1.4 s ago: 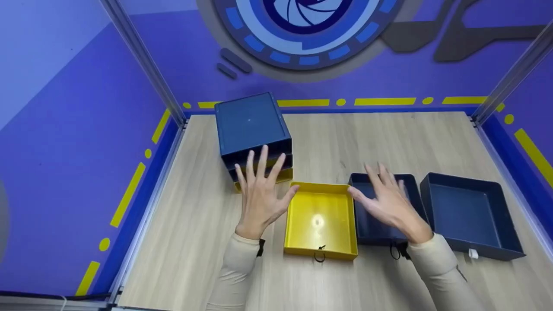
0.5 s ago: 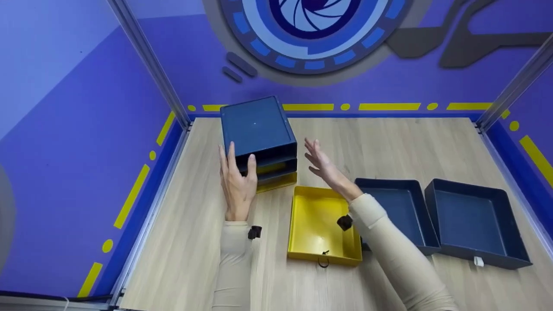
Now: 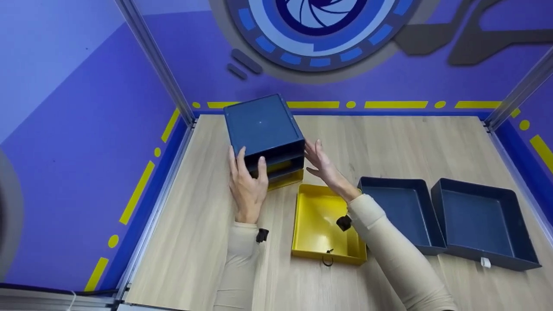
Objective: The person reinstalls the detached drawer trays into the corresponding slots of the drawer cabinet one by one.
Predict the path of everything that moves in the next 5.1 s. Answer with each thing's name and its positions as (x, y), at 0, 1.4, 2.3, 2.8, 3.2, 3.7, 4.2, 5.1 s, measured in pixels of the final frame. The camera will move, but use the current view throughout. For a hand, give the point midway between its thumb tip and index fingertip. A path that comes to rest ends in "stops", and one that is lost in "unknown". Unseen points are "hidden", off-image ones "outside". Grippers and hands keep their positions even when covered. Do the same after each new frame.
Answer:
blue drawer with white tab: (483, 224) (483, 224) (483, 224) (484, 222) (490, 211) (440, 187) (360, 189) (306, 193)
right hand: (313, 142) (358, 168) (476, 253) (483, 255) (492, 251) (449, 231) (377, 231) (322, 237)

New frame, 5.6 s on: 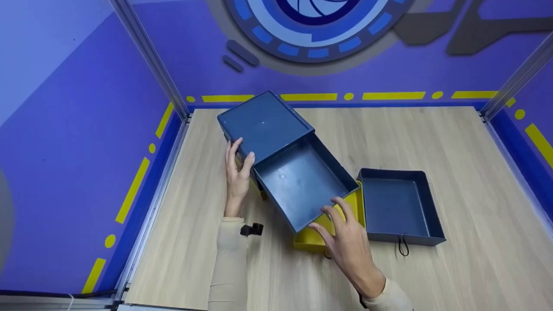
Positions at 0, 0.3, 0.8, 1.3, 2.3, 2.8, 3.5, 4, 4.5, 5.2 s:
blue drawer with white tab: (305, 181) (304, 178) (302, 175) (299, 171) (288, 162) (286, 158) stops
right hand: (319, 222) (321, 212) (320, 204) (312, 195) (288, 173) (284, 169) (283, 164) (297, 164) (360, 175) (400, 228)

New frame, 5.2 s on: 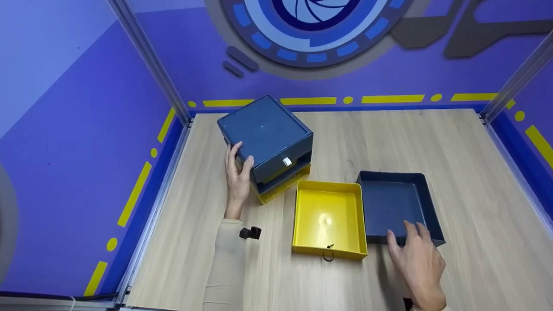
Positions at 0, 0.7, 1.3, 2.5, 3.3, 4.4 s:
blue drawer with black loop: (398, 207) (400, 208) (402, 206) (390, 187) (329, 195) (304, 193)
right hand: (399, 230) (395, 242) (401, 239) (403, 225) (348, 231) (319, 227)

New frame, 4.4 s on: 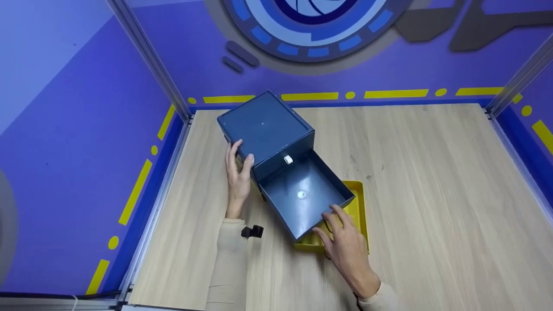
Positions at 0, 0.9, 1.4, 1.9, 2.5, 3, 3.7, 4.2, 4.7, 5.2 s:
blue drawer with black loop: (305, 194) (302, 189) (299, 186) (297, 184) (294, 180) (292, 178) (290, 176) (289, 174) (286, 174) (284, 173)
right hand: (321, 225) (320, 214) (315, 206) (310, 199) (305, 192) (302, 188) (299, 182) (296, 181) (292, 176) (290, 174)

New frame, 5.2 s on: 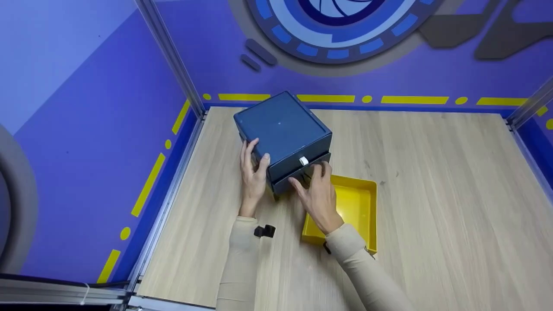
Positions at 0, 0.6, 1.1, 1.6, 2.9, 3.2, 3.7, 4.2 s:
yellow drawer with black loop: (349, 213) (349, 213) (349, 213) (339, 213) (334, 216) (327, 215) (322, 210) (319, 208)
right hand: (304, 176) (303, 176) (318, 213) (332, 244) (343, 246) (337, 243) (336, 238) (335, 231)

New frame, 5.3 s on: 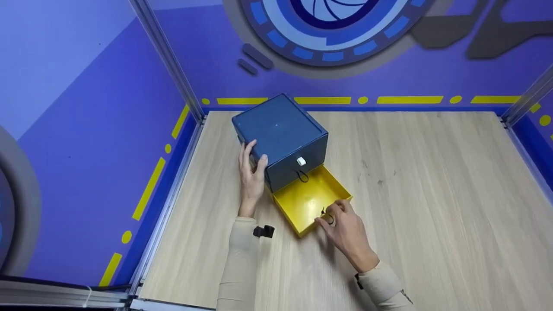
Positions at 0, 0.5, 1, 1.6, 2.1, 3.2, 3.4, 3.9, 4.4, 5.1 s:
dark blue drawer cabinet: (280, 139) (280, 140) (281, 140) (280, 140) (280, 139) (281, 140) (280, 140) (280, 140) (279, 138) (305, 140)
yellow drawer with black loop: (311, 200) (309, 198) (306, 195) (306, 193) (304, 190) (299, 186) stops
right hand: (325, 219) (321, 216) (317, 215) (313, 207) (310, 202) (300, 197) (299, 196) (310, 187) (323, 129) (343, 145)

